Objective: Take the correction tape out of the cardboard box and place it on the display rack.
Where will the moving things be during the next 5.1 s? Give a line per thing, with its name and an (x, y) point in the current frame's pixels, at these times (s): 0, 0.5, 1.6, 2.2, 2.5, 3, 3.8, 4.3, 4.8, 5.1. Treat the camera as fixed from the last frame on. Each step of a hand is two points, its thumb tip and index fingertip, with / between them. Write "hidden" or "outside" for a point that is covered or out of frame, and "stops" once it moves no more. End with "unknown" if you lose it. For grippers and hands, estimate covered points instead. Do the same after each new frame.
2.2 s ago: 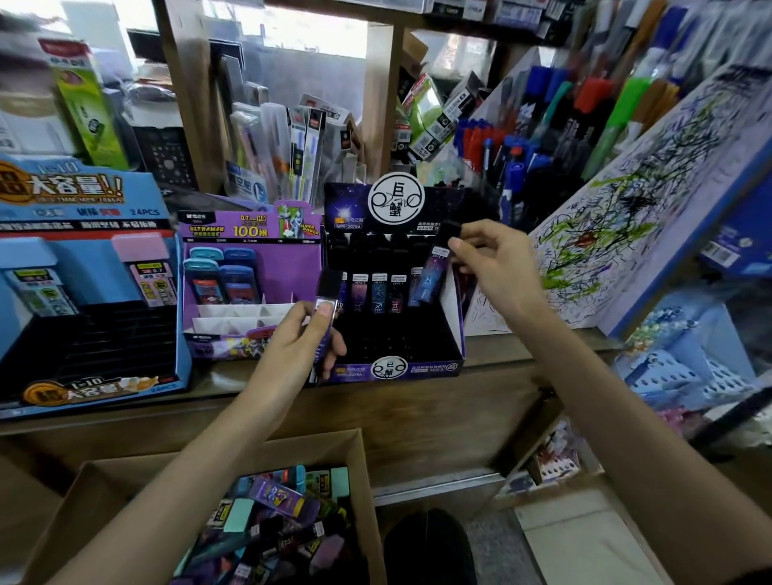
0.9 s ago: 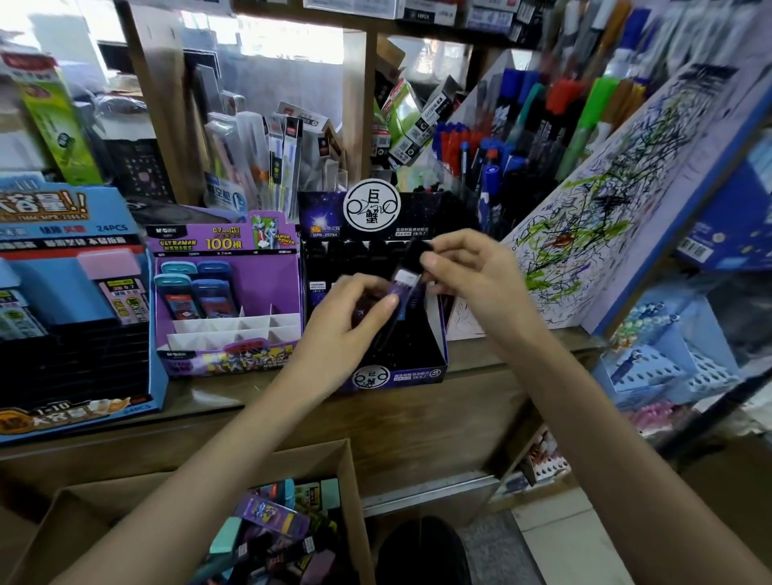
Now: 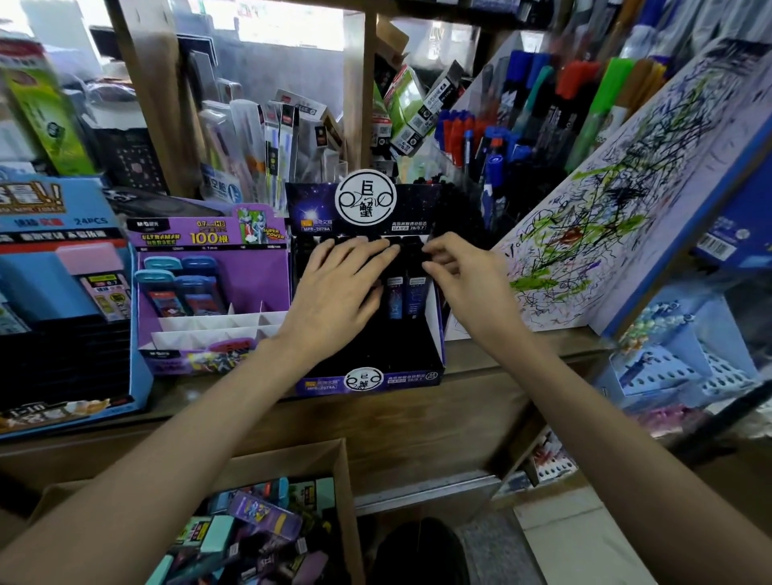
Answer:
violet starry slim case with black cap: hidden hidden hidden hidden outside outside (283, 563) (240, 582) (230, 574) (259, 538)
purple-teal starry slim case with black cap: hidden hidden hidden outside outside outside (266, 547) (222, 556) (215, 532) (220, 492)
purple slim case with white lettering: hidden hidden hidden outside outside outside (205, 574) outside outside outside
left hand: (375, 288)/(390, 247) (353, 288)/(362, 264) outside outside outside outside (190, 534)/(208, 541) (206, 529)/(222, 532) (212, 558)/(219, 522) (211, 534)/(205, 490)
right hand: (426, 260)/(425, 245) (437, 266)/(433, 256) outside/(279, 581) outside outside outside/(286, 568) (281, 504)/(277, 494) (239, 511)/(234, 506) (229, 496)/(224, 485) (250, 459)/(248, 468)

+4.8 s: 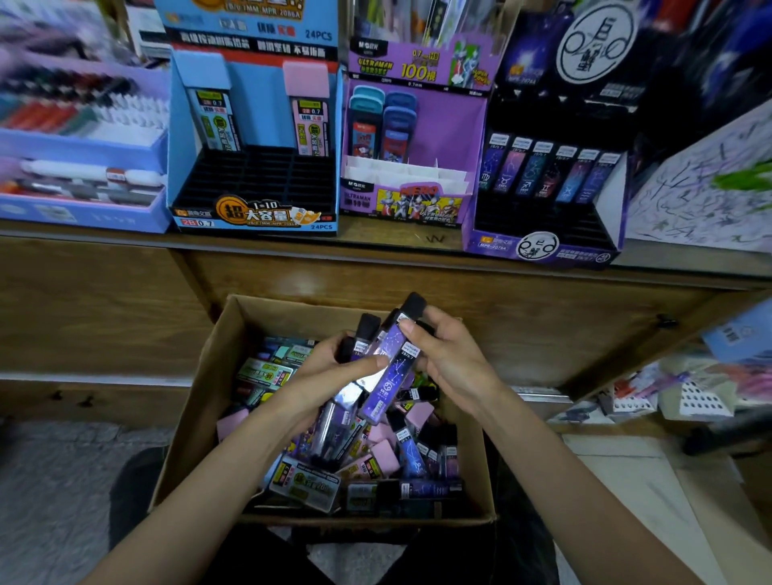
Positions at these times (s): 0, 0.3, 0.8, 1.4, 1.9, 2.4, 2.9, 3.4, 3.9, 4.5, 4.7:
violet starry slim case with black cap: (390, 381) (427, 356) (536, 151) (494, 162) (493, 169) (497, 165) (501, 159) stops
purple-teal starry slim case with black cap: (385, 346) (403, 310) (420, 195) (413, 185) (417, 177) (432, 186) (564, 134) (520, 164) (515, 169) (523, 164) (526, 161)
blue-pink slim case with black cap: hidden (362, 343) (384, 240) (382, 229) (387, 223) (400, 229) (411, 200) (421, 205) (431, 208) (474, 193) (573, 142)
purple slim case with white lettering: (344, 392) (355, 373) (376, 263) (375, 244) (381, 239) (394, 248) (395, 231) (405, 231) (414, 232) (421, 234) (412, 229)
dark teal slim case with black cap: hidden (336, 392) (351, 281) (351, 264) (357, 260) (369, 265) (368, 259) (376, 262) (382, 264) (391, 272) (383, 267)
left hand: (389, 360)/(383, 341) (402, 336)/(384, 310) (417, 224)/(385, 190) (404, 214)/(375, 184) (409, 213)/(390, 182) (426, 215)/(405, 184) (425, 197)/(410, 181) (432, 207)/(421, 185) (442, 207)/(431, 189) (432, 187)/(437, 197) (424, 181)/(425, 199)
right hand: (399, 321)/(389, 315) (429, 290)/(428, 297) (572, 58)/(567, 85) (501, 123)/(497, 117) (502, 137)/(503, 113) (446, 147)/(440, 149) (580, 99)/(590, 91) (523, 146)/(531, 133) (522, 150)/(545, 177) (494, 157)/(502, 157) (600, 103)/(619, 101)

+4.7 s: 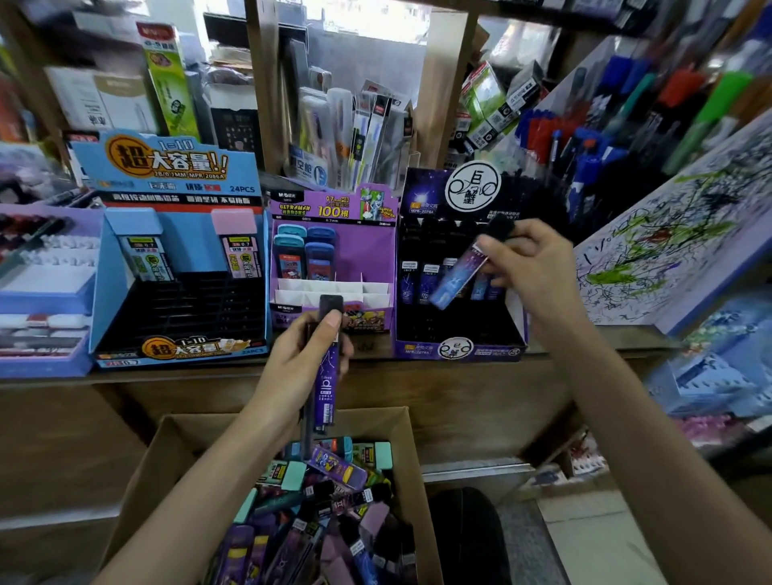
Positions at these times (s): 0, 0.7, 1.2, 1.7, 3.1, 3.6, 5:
blue-pink slim case with black cap: (463, 269) (447, 287) stops
purple slim case with white lettering: (326, 368) (328, 369) (336, 363) (377, 351) (466, 286) stops
green slim case with black cap: hidden hidden hidden (343, 387) (346, 368) (392, 347) (481, 289)
dark teal slim case with black cap: (306, 398) (308, 398) (317, 392) (326, 389) (330, 389) (322, 385) (407, 326)
left hand: (338, 316)/(344, 326) (340, 319)/(346, 327) (347, 313)/(354, 317) (361, 317)/(369, 319) (335, 311)/(371, 328) (328, 309)/(352, 314) (415, 287)/(423, 282)
right hand: (479, 238)/(493, 236) (450, 265)/(456, 264) (356, 357)/(359, 348) (384, 347)/(388, 345) (387, 351)/(381, 353) (395, 346)/(389, 345) (488, 288)/(495, 299)

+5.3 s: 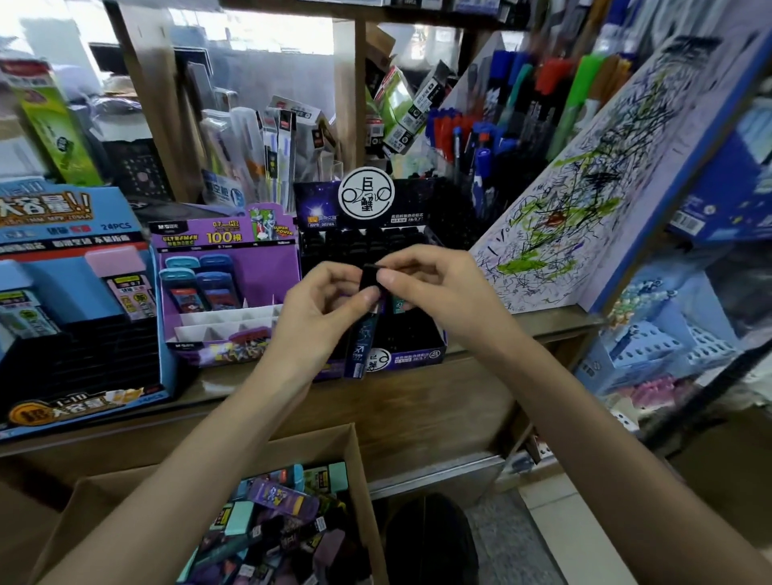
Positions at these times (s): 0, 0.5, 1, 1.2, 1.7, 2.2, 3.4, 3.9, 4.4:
dark teal slim case with black cap: (364, 326) (434, 261) (422, 288) (417, 291) stops
blue-violet slim case with black cap: hidden hidden hidden hidden hidden hidden hidden outside (273, 576)
turquoise slim case with black cap: hidden hidden hidden hidden hidden hidden outside outside (236, 575)
wide clear case with light blue cap: hidden hidden hidden hidden hidden hidden outside (216, 558) (203, 562)
left hand: (375, 292)/(369, 279) (382, 278)/(390, 244) (376, 280)/(386, 249) (375, 282)/(388, 248) (308, 383)/(316, 367) outside outside (229, 549)/(247, 526) (245, 570)/(243, 539)
right hand: (375, 273)/(372, 268) (453, 226)/(448, 222) (431, 252)/(429, 240) (423, 252)/(421, 244) (390, 357)/(380, 349) outside outside (234, 560)/(234, 539) (251, 517)/(240, 524)

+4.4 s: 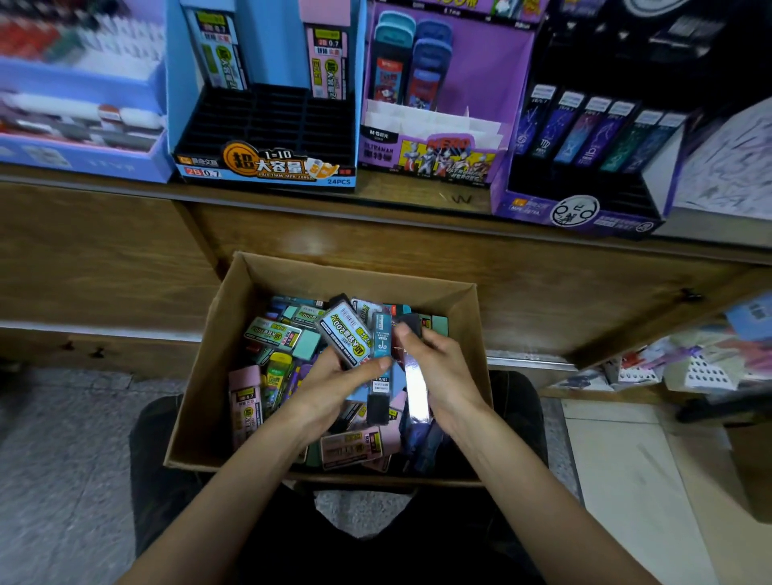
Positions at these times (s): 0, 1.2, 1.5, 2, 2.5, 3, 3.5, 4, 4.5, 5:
blue-violet slim case with black cap: (415, 376) (562, 99) (551, 98) (535, 124) stops
turquoise slim case with black cap: (380, 365) (387, 187) (388, 188) (391, 189) (408, 176) (413, 147) (597, 124) (579, 114) (556, 137) (559, 133)
wide clear case with light blue cap: (353, 346) (354, 155) (356, 156) (357, 157) (370, 155) (373, 152) (362, 157) (371, 169) (386, 177) (378, 165)
wide clear case with light blue cap: hidden (363, 132) (366, 133) (369, 133) (380, 134) (386, 133) (373, 134) (382, 142) (396, 146) (390, 144)
left hand: (389, 364)/(386, 341) (399, 169)/(397, 138) (399, 172)/(398, 141) (404, 176)/(400, 144) (421, 163)/(411, 133) (426, 144)/(423, 127) (391, 135)/(398, 124) (400, 152)/(403, 128) (416, 160)/(424, 136) (416, 148)/(428, 151)
right hand: (397, 326)/(384, 329) (579, 54)/(613, 23) (564, 62)/(587, 27) (546, 89)/(563, 63) (556, 84)/(568, 106) (413, 190)/(441, 184) (632, 109)/(667, 71) (598, 88)/(623, 53) (570, 109)/(586, 114) (409, 190)/(420, 201)

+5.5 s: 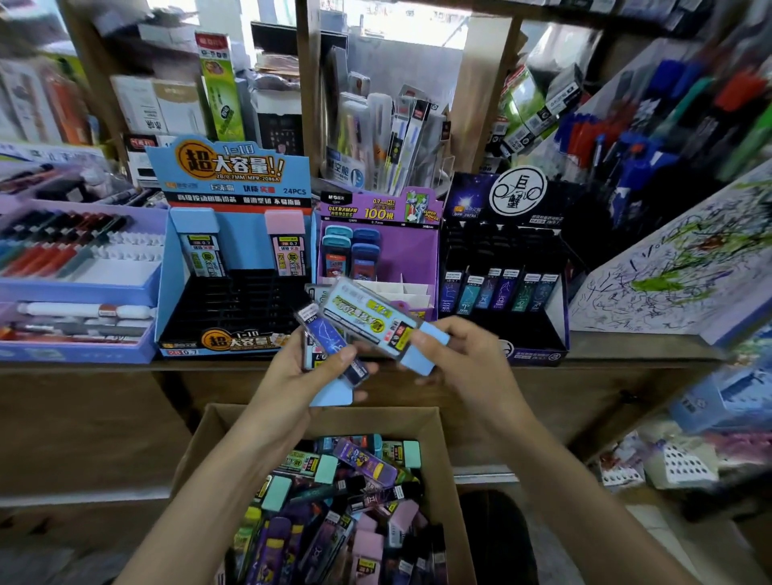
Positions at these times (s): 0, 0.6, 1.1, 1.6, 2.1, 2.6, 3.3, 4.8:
wide clear case with light blue cap: (384, 326) (527, 282) (521, 278) (283, 216) (232, 239) (182, 242) (168, 247) (208, 244)
blue constellation slim case with black cap: (332, 344) (350, 327) (354, 331) (154, 317) (126, 344) (111, 348) (144, 348) (502, 287)
wide clear case with light blue cap: (326, 356) (349, 349) (352, 352) (157, 342) (127, 362) (114, 366) (138, 366) (324, 343)
left hand: (352, 355)/(351, 323) (368, 349)/(368, 317) (369, 352)/(368, 316) (178, 338)/(182, 305) (143, 364)/(144, 328) (127, 366)/(130, 331) (153, 375)/(164, 342) (321, 342)/(316, 330)
right hand: (412, 335)/(412, 340) (531, 261)/(532, 260) (514, 264)/(522, 261) (281, 193)/(307, 194) (219, 222)/(228, 209) (165, 228)/(182, 207) (165, 224)/(157, 197) (497, 273)/(504, 252)

